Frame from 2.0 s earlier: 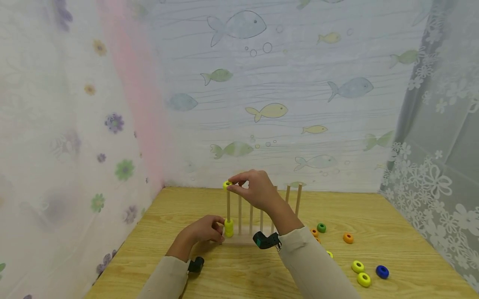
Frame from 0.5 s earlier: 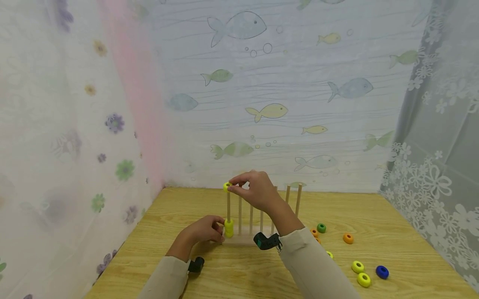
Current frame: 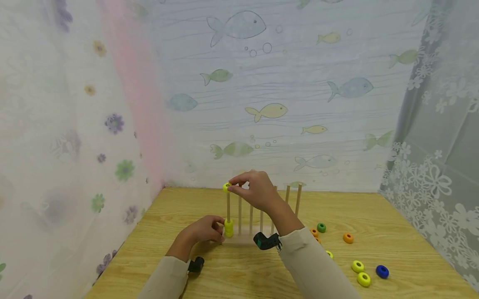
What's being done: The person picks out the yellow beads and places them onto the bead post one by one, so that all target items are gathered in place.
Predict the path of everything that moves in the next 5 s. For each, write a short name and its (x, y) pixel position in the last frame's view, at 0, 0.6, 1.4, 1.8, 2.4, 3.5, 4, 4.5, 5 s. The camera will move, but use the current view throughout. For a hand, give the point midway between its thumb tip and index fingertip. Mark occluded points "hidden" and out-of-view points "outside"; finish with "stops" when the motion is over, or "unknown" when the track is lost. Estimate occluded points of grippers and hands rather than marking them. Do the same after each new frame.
yellow bead: (226, 187) (227, 188) (229, 218) stops
yellow bead: (358, 267) (358, 267) (358, 267) (358, 267) (358, 267) (358, 267) (358, 267) (358, 267) (340, 258)
yellow bead: (364, 279) (364, 279) (364, 279) (364, 279) (364, 279) (364, 279) (364, 279) (364, 279) (346, 269)
right hand: (226, 187) (226, 187) (231, 187) (240, 193) (261, 205) (309, 219) (336, 241) (353, 261) (338, 259)

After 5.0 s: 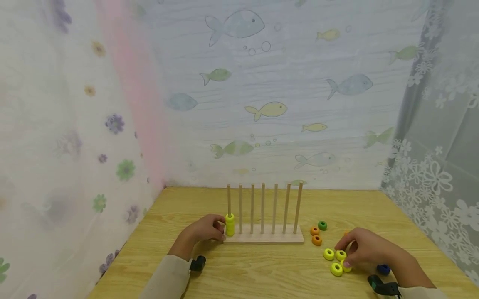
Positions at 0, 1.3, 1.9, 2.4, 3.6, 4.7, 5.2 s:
yellow bead: (341, 255) (336, 246) (334, 237) (329, 228) (312, 210) (297, 200) (288, 196)
right hand: (338, 257) (333, 246) (330, 237) (324, 230) (309, 211) (294, 203) (284, 199)

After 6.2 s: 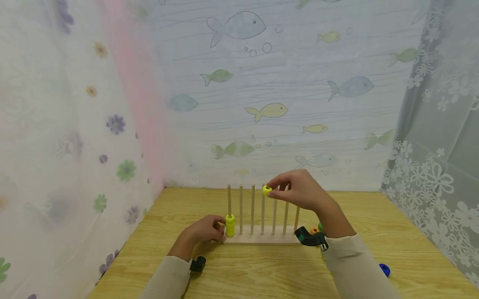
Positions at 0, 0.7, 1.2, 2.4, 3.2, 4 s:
yellow bead: (267, 190) (253, 186) (244, 184) (230, 183) stops
right hand: (265, 193) (252, 188) (244, 187) (229, 186) (228, 185) (228, 189)

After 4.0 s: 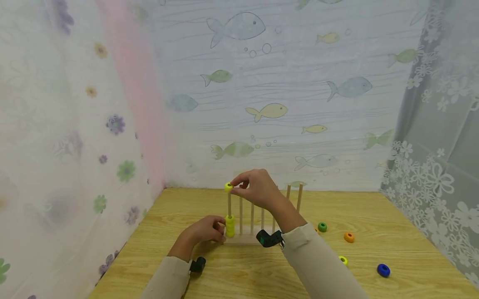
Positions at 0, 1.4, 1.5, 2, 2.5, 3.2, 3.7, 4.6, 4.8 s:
yellow bead: (228, 187) (229, 213) stops
right hand: (228, 190) (233, 191) (235, 191) (243, 196) (254, 203) (274, 213) (288, 219) (322, 235) (328, 241)

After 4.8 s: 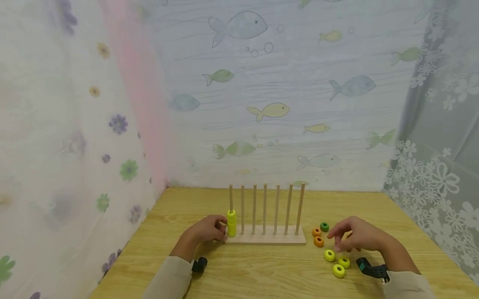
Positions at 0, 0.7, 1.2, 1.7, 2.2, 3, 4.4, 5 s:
yellow bead: (344, 262) (340, 260) (335, 259) (332, 259) (330, 258) hidden (315, 238) (304, 222)
yellow bead: (329, 255) (329, 255) (328, 254) (325, 253) (324, 253) (319, 257) (314, 257) (314, 257)
yellow bead: (339, 271) (339, 271) (339, 271) (334, 271) (330, 268) (325, 267) (322, 274) (322, 274)
right hand: (330, 241) (335, 256) (329, 256) (327, 256) (320, 254) (319, 256) (310, 238) (300, 222)

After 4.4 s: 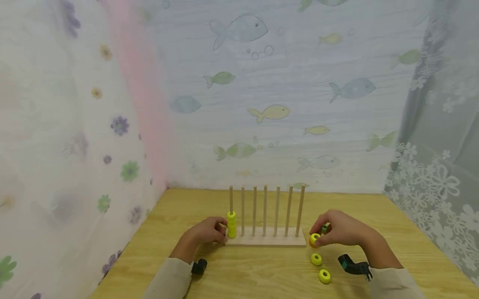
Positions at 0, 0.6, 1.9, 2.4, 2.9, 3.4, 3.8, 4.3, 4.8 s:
yellow bead: (315, 240) (305, 224) (281, 200) (269, 191) (258, 187) (250, 184) (243, 184) (237, 184) (233, 183)
right hand: (310, 239) (300, 223) (279, 202) (268, 194) (257, 189) (248, 186) (243, 185) (236, 185) (232, 185)

